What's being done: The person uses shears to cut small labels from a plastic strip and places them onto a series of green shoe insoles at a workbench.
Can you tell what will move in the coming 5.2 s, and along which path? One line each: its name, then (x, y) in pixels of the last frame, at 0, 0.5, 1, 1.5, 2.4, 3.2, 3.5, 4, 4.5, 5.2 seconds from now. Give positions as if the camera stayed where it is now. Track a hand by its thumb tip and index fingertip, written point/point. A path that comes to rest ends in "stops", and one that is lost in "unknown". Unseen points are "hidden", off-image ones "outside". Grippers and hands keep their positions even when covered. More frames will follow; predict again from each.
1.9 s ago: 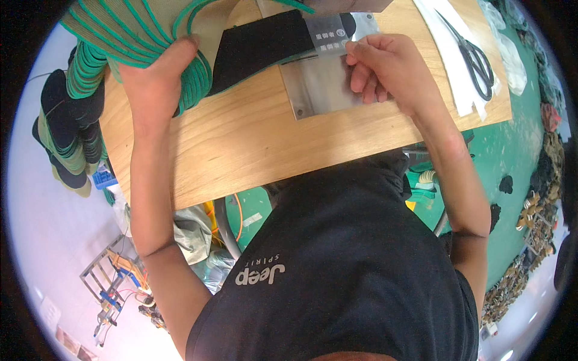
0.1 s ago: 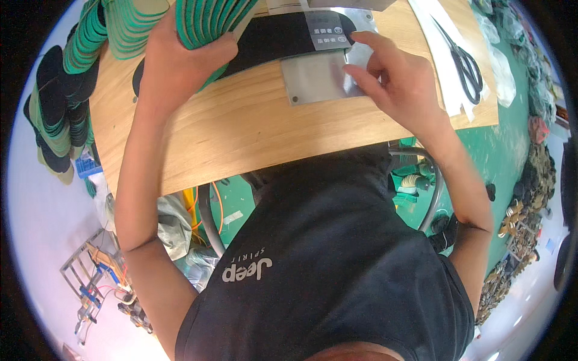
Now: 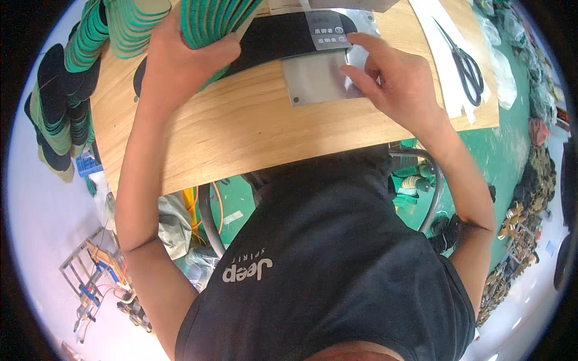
black shears: (461, 62) (461, 62) (461, 62) (461, 62) (447, 159) (479, 152) (492, 96) (461, 54) stops
stack of green and black insoles with white logos: (224, 36) (263, 37) (268, 23) (281, 30) (281, 30) (281, 30) (281, 30) (281, 30) (281, 30) (246, 20)
short translucent label strip: (328, 30) (390, 33) (477, 55) (342, 86) (446, 87) (429, 108) (441, 207) (409, 104) (421, 104) (376, 70)
left hand: (226, 38)/(212, 21) (273, 58)/(258, 22) (244, 32)/outside (343, 130)/(351, 128) (441, 96)/(437, 104) (418, 101)/(414, 92) (415, 212)/(417, 205) (400, 89)/(421, 93) (309, 81)/(300, 48) (243, 54)/(233, 15)
right hand: (352, 68)/(355, 44) (445, 47)/(439, 36) (527, 101)/(522, 88) (444, 103)/(449, 90) (460, 206)/(424, 154) (465, 173)/(475, 160) (494, 87)/(498, 77) (445, 136)/(458, 123) (434, 112)/(437, 108) (400, 75)/(393, 75)

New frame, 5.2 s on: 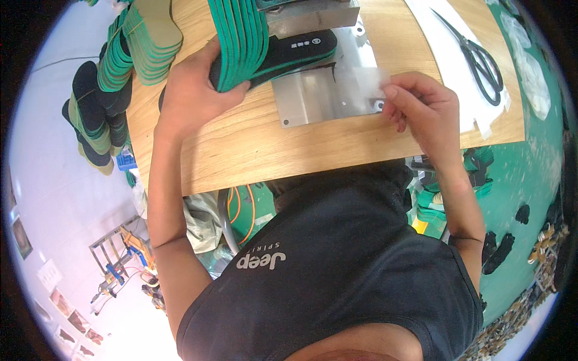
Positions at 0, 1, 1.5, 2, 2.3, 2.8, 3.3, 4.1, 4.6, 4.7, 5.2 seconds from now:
stack of green and black insoles with white logos: (242, 50) (179, 71) (180, 67) (179, 68) (180, 68) (182, 67) (181, 68) (183, 68) (180, 67) (181, 67) (206, 109)
short translucent label strip: (366, 85) (313, 44) (310, 45) (309, 43) (308, 43) (307, 45) (306, 45) (306, 43) hidden hidden hidden
left hand: (241, 83)/(230, 47) (184, 77)/(173, 64) (191, 77)/(171, 55) (190, 78)/(172, 56) (191, 80)/(173, 56) (193, 82)/(171, 51) (191, 77)/(177, 61) (193, 79)/(171, 47) (191, 73)/(180, 59) (194, 74)/(183, 60) (168, 112)/(157, 56)
right hand: (391, 88)/(385, 88) (348, 80)/(332, 51) (328, 76)/(323, 53) (330, 77)/(325, 53) (327, 75)/(321, 52) (327, 78)/(321, 54) (330, 88)/(320, 59) (318, 112)/(304, 82) (320, 197)/(304, 151) (320, 202)/(306, 154) (326, 226)/(311, 187)

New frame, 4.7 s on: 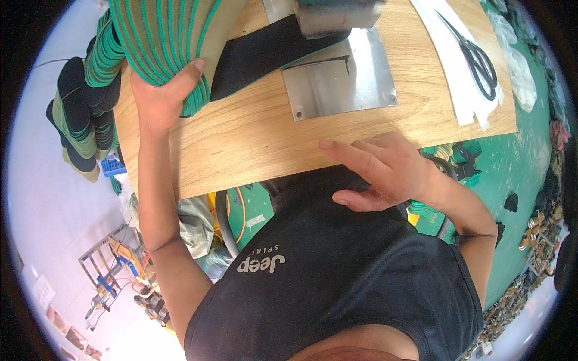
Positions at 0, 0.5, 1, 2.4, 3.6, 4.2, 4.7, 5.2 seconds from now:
stack of green and black insoles with white logos: (188, 49) (216, 94) (219, 130) (472, 10) stops
stack of plain green and black insoles: hidden hidden (122, 69) (122, 69) (116, 153) (196, 151) (228, 140) (235, 126)
left hand: (198, 59)/(185, 45) (170, 101)/(156, 41) (209, 164)/(175, 108) (124, 124)/(128, 110) (74, 194)/(68, 138) (124, 211)/(63, 139) (217, 152)/(176, 105) (216, 152)/(182, 110)
right hand: (339, 196)/(327, 146) (347, 220)/(336, 180) (242, 139)/(220, 99) (493, 82)/(490, 48) (333, 256)/(298, 256) (276, 144)/(245, 81) (307, 126)/(283, 56) (327, 111)/(299, 49)

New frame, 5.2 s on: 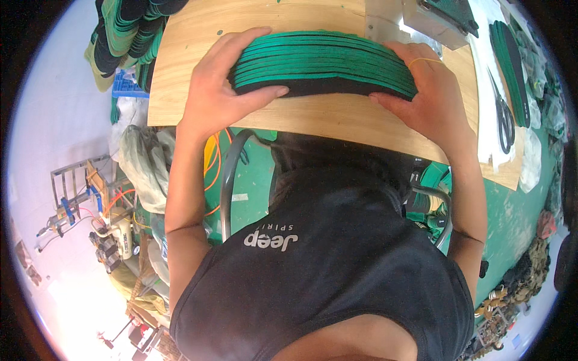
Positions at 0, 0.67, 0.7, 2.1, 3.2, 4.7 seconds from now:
stack of plain green and black insoles: (323, 65) (331, 68) (332, 65) (366, 75) (362, 75) (351, 32)
left hand: (274, 88)/(267, 33) (273, 96)/(254, 41) (272, 95)/(254, 39) (293, 104)/(278, 29) (278, 99)/(272, 29) (289, 50)/outside
right hand: (386, 99)/(392, 39) (388, 96)/(404, 45) (389, 94)/(404, 42) (444, 100)/(443, 71) (418, 119)/(443, 77) (422, 60)/(437, 41)

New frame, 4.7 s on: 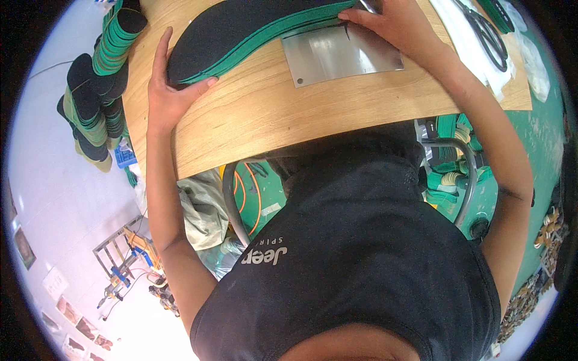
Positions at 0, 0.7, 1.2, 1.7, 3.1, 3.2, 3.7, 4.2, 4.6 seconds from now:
black shears: (482, 31) (482, 31) (482, 31) (482, 31) (482, 31) (473, 17) (515, 54) (449, 110) (433, 105)
long translucent label strip: hidden hidden hidden hidden (366, 216) (358, 205) (338, 186) (343, 140) (348, 129)
left hand: (218, 80)/(173, 29) (219, 79)/(172, 25) (215, 79)/(168, 27) (135, 102)/(111, 83) (213, 67)/(275, 41) (292, 47)/(331, 48) (344, 64)/(350, 57) (334, 32)/(339, 31) (362, 45)/(365, 47)

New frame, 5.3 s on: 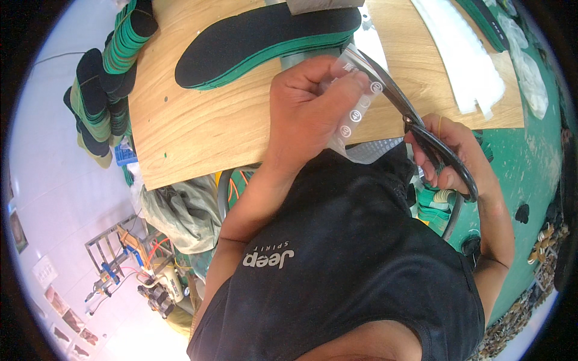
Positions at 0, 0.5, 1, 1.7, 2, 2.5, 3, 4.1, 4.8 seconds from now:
black shears: (415, 126) (415, 129) (417, 142) (471, 131) (476, 54) (475, 45) stops
stack of plain green and black insoles: (262, 42) (262, 42) (262, 42) (262, 42) (262, 42) (262, 42) (262, 42) (262, 42) (278, 35)
long translucent label strip: (348, 140) (345, 139) (359, 142) (381, 165) (401, 148) (413, 97) (384, 86) (321, 110) (347, 83)
left hand: (359, 77)/(367, 77) (347, 77)/(360, 77) (361, 93)/(372, 97) (391, 119)/(394, 129) (405, 222)/(406, 217) (241, 100)/(213, 71) (198, 91)/(173, 57) (295, 95)/(300, 92) (268, 33)/outside
right hand: (442, 188)/(411, 138) (423, 189)/(415, 140) (416, 202)/(433, 152) (453, 152)/(466, 138) (483, 62)/(488, 50) (420, 90)/(415, 83) (389, 16)/(376, 26) (319, 105)/(324, 109) (343, 51)/(339, 67)

